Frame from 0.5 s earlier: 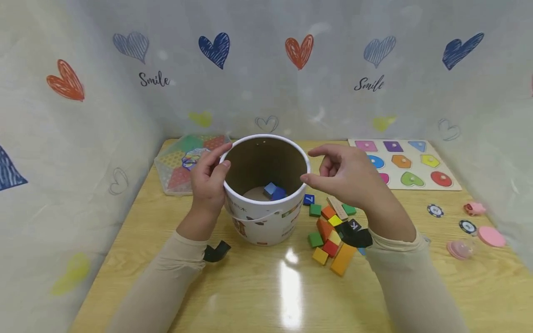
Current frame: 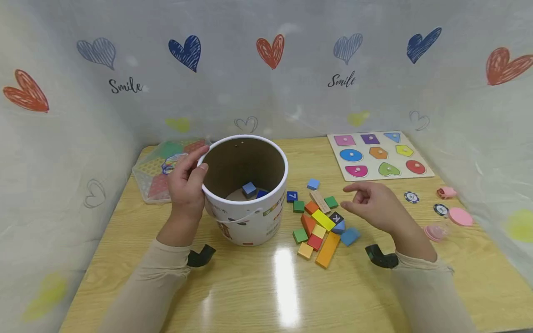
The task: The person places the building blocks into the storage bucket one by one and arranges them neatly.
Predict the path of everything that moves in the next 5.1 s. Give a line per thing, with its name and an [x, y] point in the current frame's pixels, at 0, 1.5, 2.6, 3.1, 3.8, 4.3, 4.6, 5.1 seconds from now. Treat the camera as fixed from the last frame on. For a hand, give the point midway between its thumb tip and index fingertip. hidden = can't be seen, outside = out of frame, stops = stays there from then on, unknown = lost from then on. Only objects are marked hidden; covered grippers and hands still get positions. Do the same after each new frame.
sky blue wedge block: [350, 237] [325, 193] [232, 195] [232, 195] hidden hidden hidden hidden
light blue triangular block: [339, 227] [339, 227] [339, 227] [339, 227] [335, 225] [339, 205] [322, 173] [266, 163]
right hand: [338, 199] [332, 199] [303, 177] [335, 214] [333, 227] [337, 205] [318, 177] [264, 166]

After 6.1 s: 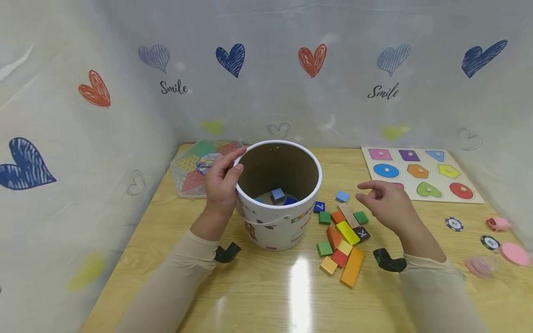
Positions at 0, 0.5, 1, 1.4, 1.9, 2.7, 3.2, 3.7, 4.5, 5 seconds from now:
green square block: [361, 217] [360, 218] [361, 208] [344, 183] [309, 171] [289, 199] stops
black block with letter K: [361, 233] [361, 233] [361, 233] [361, 233] [361, 233] [361, 233] [361, 233] [362, 233] [364, 233] [359, 199]
right hand: [354, 193] [358, 218] [359, 210] [342, 187] [308, 176] [325, 179] [360, 216] [363, 235] [361, 234] [356, 201]

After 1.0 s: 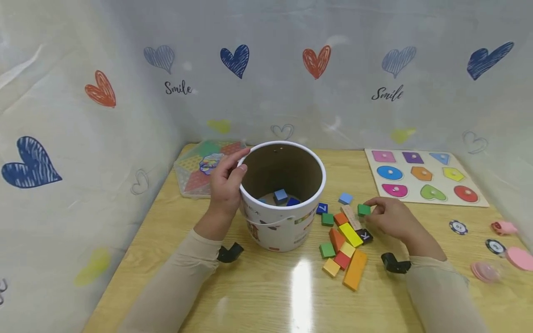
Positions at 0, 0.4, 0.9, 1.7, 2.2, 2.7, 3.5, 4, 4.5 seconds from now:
green square block: [364, 210] [347, 185] [313, 172] [293, 200] stops
black block with letter K: [365, 236] [365, 236] [365, 236] [365, 236] [365, 236] [365, 235] [367, 235] [362, 201] [320, 167]
right hand: [362, 212] [345, 188] [311, 177] [329, 180] [363, 217] [366, 237] [364, 236] [360, 202] [321, 170]

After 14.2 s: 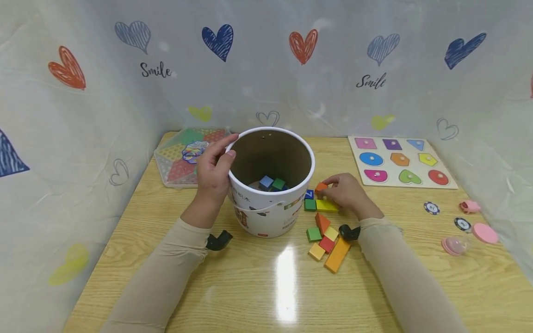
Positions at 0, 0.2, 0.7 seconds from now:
small orange square block: [321, 189] [322, 175] [307, 286]
right hand: [318, 189] [319, 176] unknown

